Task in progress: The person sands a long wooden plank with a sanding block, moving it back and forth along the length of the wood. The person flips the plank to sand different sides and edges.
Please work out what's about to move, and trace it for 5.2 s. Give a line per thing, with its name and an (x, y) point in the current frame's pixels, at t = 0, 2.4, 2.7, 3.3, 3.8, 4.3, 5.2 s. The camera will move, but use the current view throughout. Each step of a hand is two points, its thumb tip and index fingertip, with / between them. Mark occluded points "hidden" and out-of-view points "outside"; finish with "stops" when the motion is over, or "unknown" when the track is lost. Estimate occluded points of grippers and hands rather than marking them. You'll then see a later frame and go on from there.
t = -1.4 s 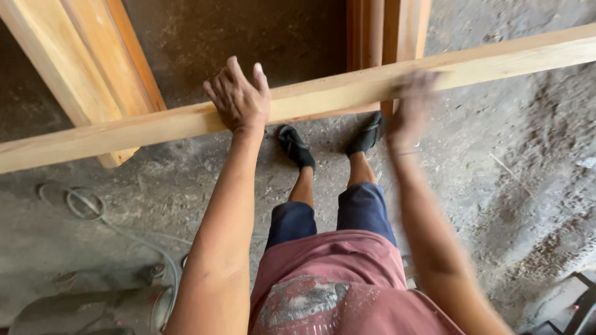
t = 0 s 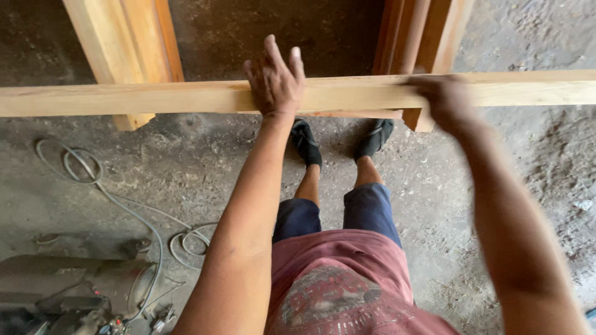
long pale wooden plank: (312, 94) (364, 93) (359, 92) (355, 103) (320, 99) (306, 92) (320, 93)
folded sandpaper sanding block: (430, 87) outside (478, 90) (369, 140) (168, 146) (167, 103) (78, 107)
left hand: (295, 48)/(268, 32) (294, 53)/(275, 39) (294, 47)/(274, 35) (358, 145)/(364, 129) (177, 126)/(165, 118) (184, 111)/(186, 95) (97, 91)/(79, 80)
right hand: (400, 86)/(387, 82) outside (485, 94)/(506, 73) (366, 137)/(365, 129) (329, 73)/(327, 63) (331, 62)/(339, 72) (345, 62)/(358, 76)

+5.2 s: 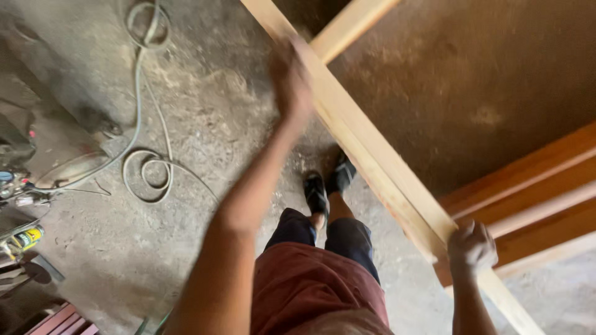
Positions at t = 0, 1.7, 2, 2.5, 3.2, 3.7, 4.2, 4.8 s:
long pale wooden plank: (428, 212) (393, 116) (410, 132) outside outside outside outside outside
folded sandpaper sanding block: (293, 51) hidden outside outside outside outside outside outside
right hand: (474, 221)/(468, 234) (388, 75)/(403, 86) (388, 72)/(397, 76) outside outside outside outside outside

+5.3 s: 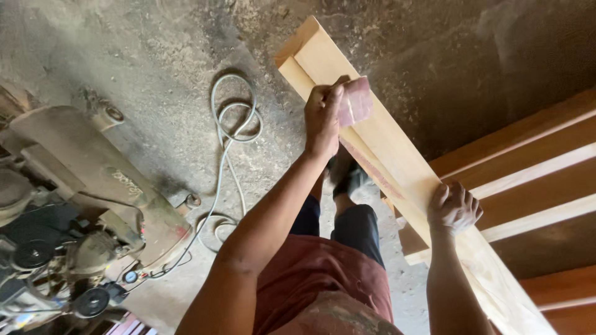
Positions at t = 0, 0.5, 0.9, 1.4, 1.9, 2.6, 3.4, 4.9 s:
long pale wooden plank: (508, 302) (486, 303) (486, 303) (410, 230) (411, 244) (416, 254) (418, 252) (496, 264)
folded sandpaper sanding block: (353, 100) (359, 130) (381, 65) (318, 22) (322, 34) (333, 42) (335, 32) (340, 75)
left hand: (338, 91)/(343, 94) (335, 121)/(343, 120) (289, 41)/(281, 38) (295, 32)/(293, 41) (298, 32)/(296, 43) (298, 34)/(296, 44) (296, 30)/(293, 40) (292, 23)/(294, 36)
right hand: (444, 185)/(449, 185) (375, 153)/(371, 127) (373, 63)/(374, 51) (315, 20)/(317, 17) (319, 34)/(318, 25) (326, 34)/(325, 25) (325, 34)/(326, 21) (337, 105)/(348, 76)

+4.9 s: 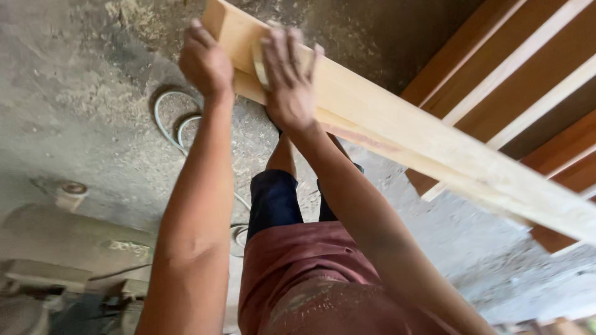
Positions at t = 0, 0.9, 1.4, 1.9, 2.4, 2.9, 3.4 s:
long pale wooden plank: (526, 194) (471, 181) (446, 199) (431, 195) (446, 198) (462, 196) (484, 189)
folded sandpaper sanding block: (275, 56) (308, 114) (305, 122) (310, 121) (369, 148) (262, 60) (285, 53)
left hand: (189, 22)/(201, 33) (183, 11)/(195, 4) (210, 27)/(213, 18) (198, 21)/(204, 4) (206, 24)/(196, 1) (219, 34)/(201, 16) (210, 23)/(200, 20)
right hand: (288, 89)/(284, 54) (302, 122)/(276, 111) (286, 122)/(274, 107) (295, 117)/(277, 108) (362, 143)/(352, 129) (277, 76)/(266, 52) (289, 88)/(296, 58)

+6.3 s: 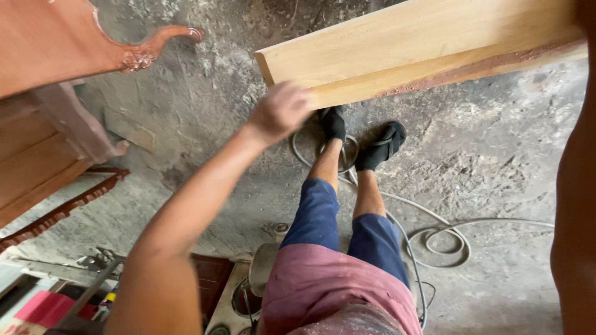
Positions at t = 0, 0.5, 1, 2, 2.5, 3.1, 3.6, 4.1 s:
folded sandpaper sanding block: (296, 100) (317, 95) (338, 130) outside outside outside outside outside
left hand: (312, 100)/(306, 102) (324, 100)/(322, 98) (339, 127)/(342, 117) outside outside outside outside outside

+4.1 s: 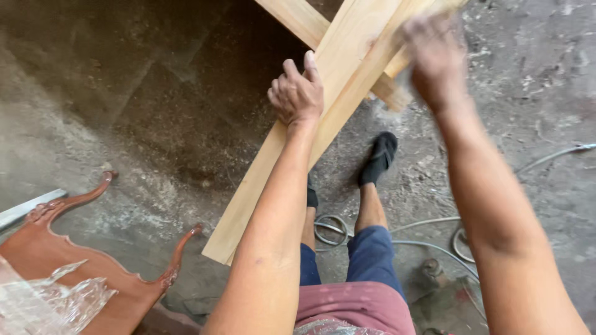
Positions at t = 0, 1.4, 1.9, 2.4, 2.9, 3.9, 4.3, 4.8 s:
long pale wooden plank: (396, 9) outside outside outside outside outside outside outside
folded sandpaper sanding block: (424, 28) (383, 5) outside outside outside outside outside outside
left hand: (310, 54)/(292, 64) (309, 59)/(297, 75) (302, 72)/(300, 86) (304, 70)/(303, 85) (303, 66)/(301, 80) outside outside outside
right hand: (404, 56)/(388, 47) (361, 32)/(357, 6) outside outside outside outside outside outside

